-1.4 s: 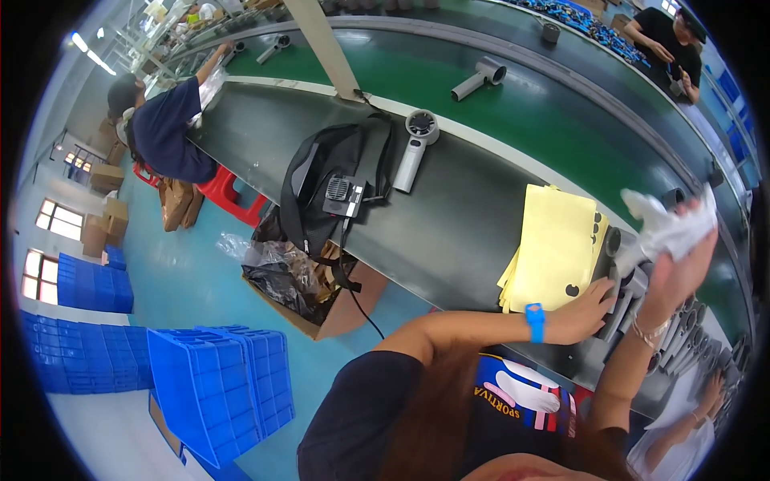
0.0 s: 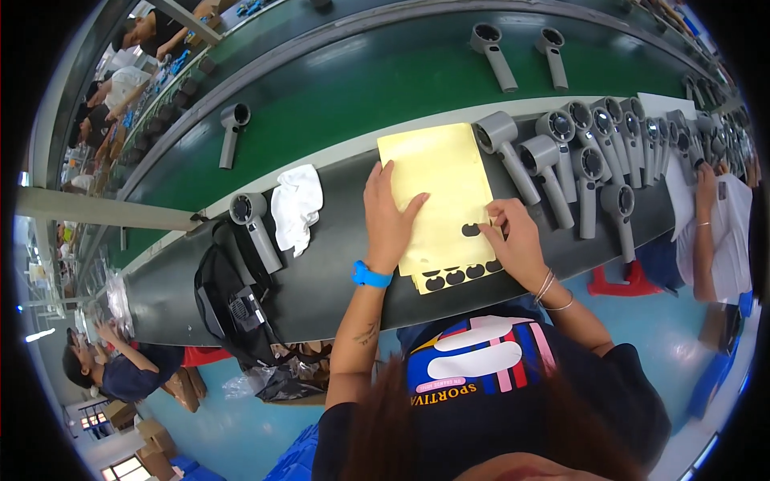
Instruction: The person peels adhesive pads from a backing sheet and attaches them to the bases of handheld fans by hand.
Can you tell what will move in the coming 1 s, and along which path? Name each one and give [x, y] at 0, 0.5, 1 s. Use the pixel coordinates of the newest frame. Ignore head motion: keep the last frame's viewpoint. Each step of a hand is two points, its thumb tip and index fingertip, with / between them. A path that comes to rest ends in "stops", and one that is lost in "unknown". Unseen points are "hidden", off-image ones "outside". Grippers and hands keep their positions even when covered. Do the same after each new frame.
black adhesive pad: [470, 230] [466, 233] [529, 193]
left hand: [425, 200]/[389, 162] [412, 196]/[382, 170] [430, 206]/[403, 180]
right hand: [487, 226]/[490, 210] [479, 235]/[482, 226] [503, 196]/[506, 190]

